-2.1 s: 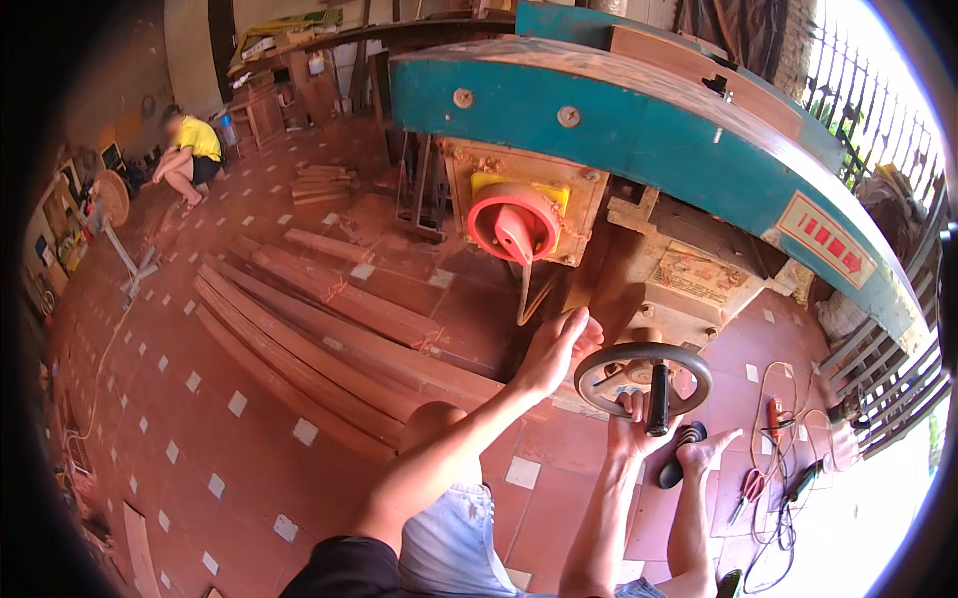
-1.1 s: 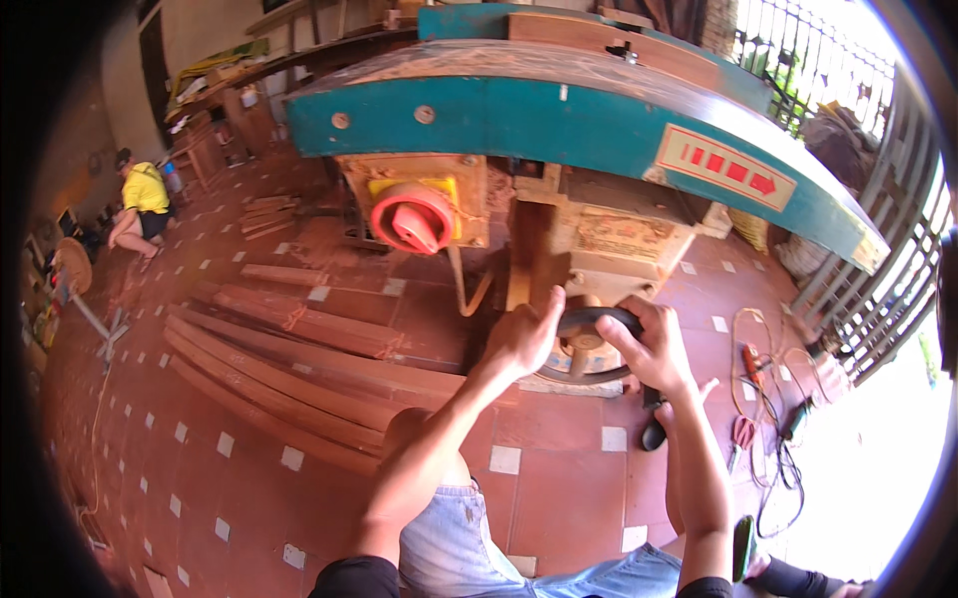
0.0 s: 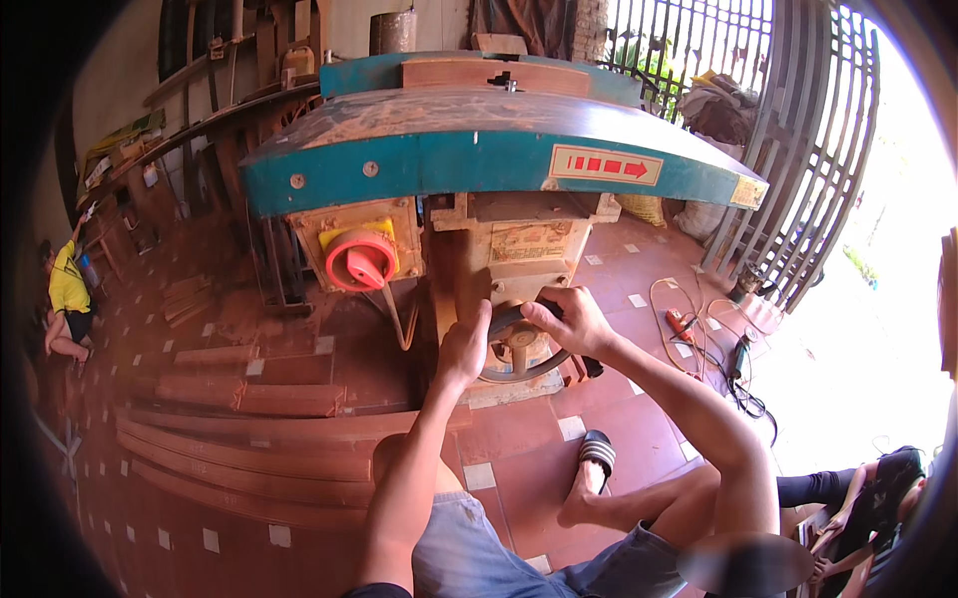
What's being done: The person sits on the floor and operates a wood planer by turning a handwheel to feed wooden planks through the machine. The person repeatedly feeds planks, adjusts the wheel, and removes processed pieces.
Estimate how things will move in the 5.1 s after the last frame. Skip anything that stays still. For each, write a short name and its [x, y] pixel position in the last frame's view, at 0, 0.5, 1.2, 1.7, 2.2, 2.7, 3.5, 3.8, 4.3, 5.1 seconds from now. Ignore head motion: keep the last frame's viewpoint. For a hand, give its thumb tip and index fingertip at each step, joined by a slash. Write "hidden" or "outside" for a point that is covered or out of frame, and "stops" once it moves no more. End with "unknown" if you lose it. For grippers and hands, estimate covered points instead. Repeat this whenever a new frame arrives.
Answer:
left hand: [483, 301]/[487, 344] [475, 330]/[477, 365] [557, 321]/[521, 325] [438, 350]/[475, 367] [443, 336]/[478, 336] [490, 317]/[492, 345] [453, 322]/[477, 342] [443, 342]/[481, 355] [448, 334]/[477, 352] [453, 377]/[489, 422]
right hand: [525, 308]/[535, 308] [500, 314]/[516, 319] [563, 301]/[559, 337] [477, 326]/[499, 321] [514, 313]/[505, 310] [566, 314]/[561, 330] [525, 315]/[535, 333] [559, 312]/[541, 311] [508, 325]/[521, 319] [472, 407]/[490, 425]

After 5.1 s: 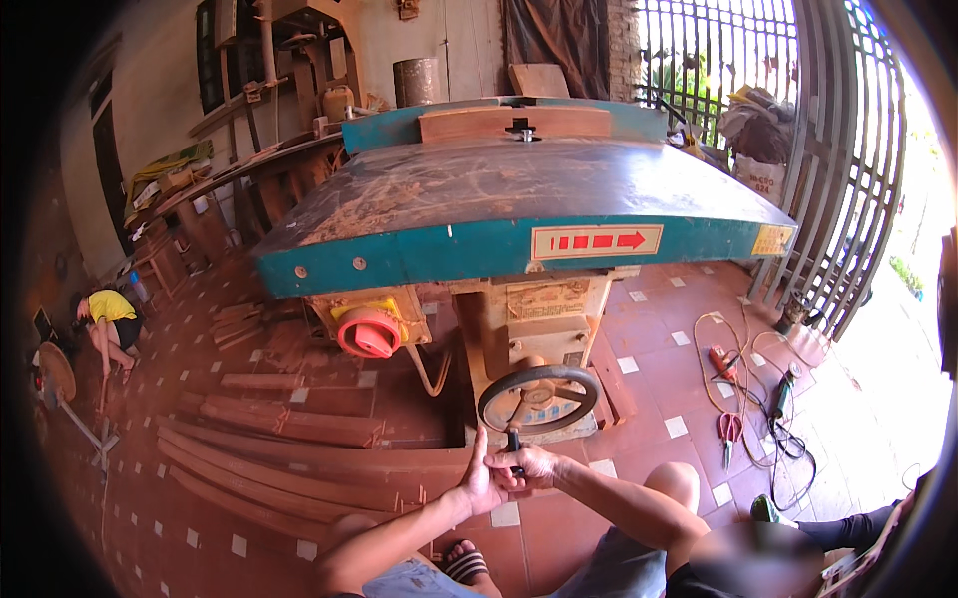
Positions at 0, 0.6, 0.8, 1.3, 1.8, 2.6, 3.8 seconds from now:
left hand: [472, 426]/[503, 470] [583, 406]/[597, 419] [600, 434]/[595, 452] [518, 441]/[514, 475] [569, 404]/[568, 435] [487, 442]/[489, 466] [524, 446]/[518, 431]
right hand: [486, 456]/[503, 473] [559, 413]/[558, 429] [585, 438]/[589, 455] [501, 448]/[516, 472] [546, 413]/[541, 435] [471, 438]/[484, 460] [498, 421]/[507, 448]

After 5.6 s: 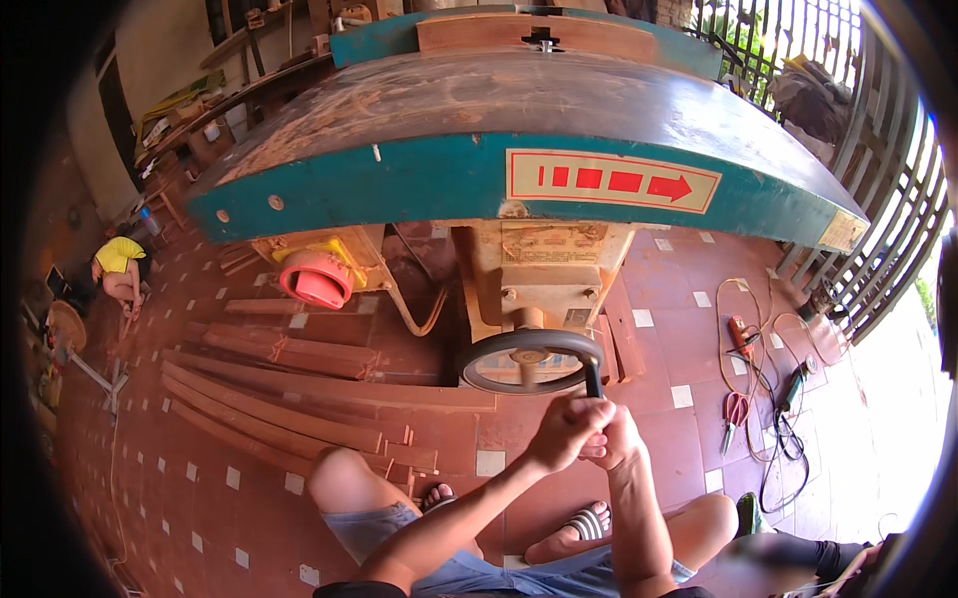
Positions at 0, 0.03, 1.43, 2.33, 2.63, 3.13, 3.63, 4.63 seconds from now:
small metal cutter bit: [546, 45] [546, 45] [546, 45] [546, 45] [546, 45] [546, 45] [546, 45] [570, 103]
left hand: [605, 409]/[595, 427] [596, 413]/[589, 429] [477, 413]/[479, 438] [239, 315]/[245, 289] [257, 120]/[261, 138] [293, 93]/[290, 119] [277, 132]/[259, 169] [581, 73]/[569, 68]
right hand: [579, 392]/[582, 414] [574, 401]/[574, 418] [470, 409]/[468, 419] [637, 360]/[629, 361] [850, 144]/[855, 169] [809, 154]/[809, 149] [822, 194]/[833, 209] [828, 208]/[834, 247]

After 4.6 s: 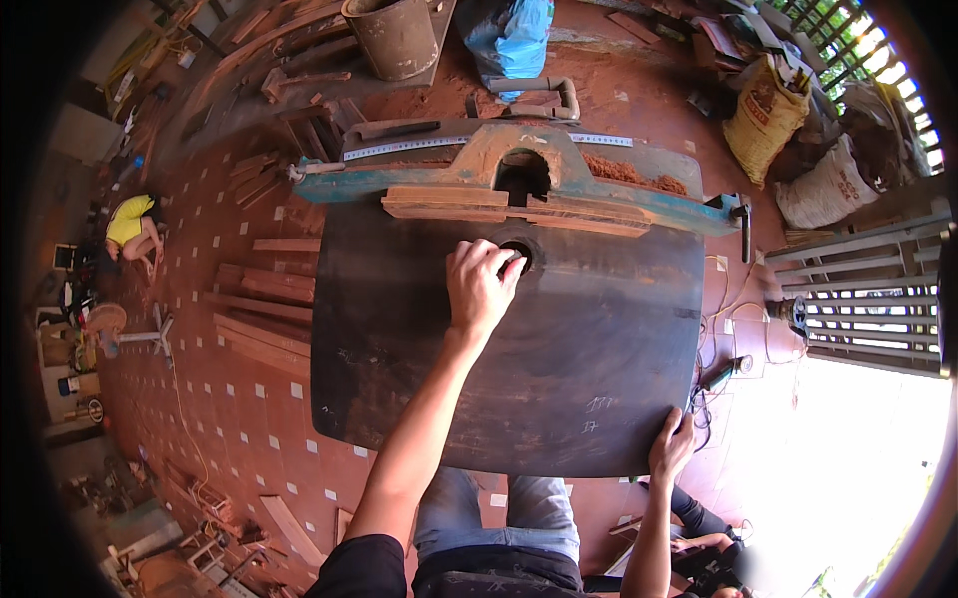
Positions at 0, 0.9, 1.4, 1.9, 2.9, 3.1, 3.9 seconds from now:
teal machine fence with wooden face: [521, 188] [521, 188] [521, 190] [521, 192] [529, 200] [528, 203] [525, 224]
left hand: [522, 261]/[511, 256] [521, 260]/[508, 264] [518, 268]/[506, 258] [506, 261]/[511, 251] [280, 178]/[302, 160] [279, 182]/[303, 163] [281, 203]/[313, 184]
right hand: [680, 409]/[677, 419] [692, 238]/[710, 242] [730, 220]/[740, 230] [732, 221]/[737, 228] [743, 210]/[733, 204] [743, 212]/[734, 205] [737, 232]/[726, 220]

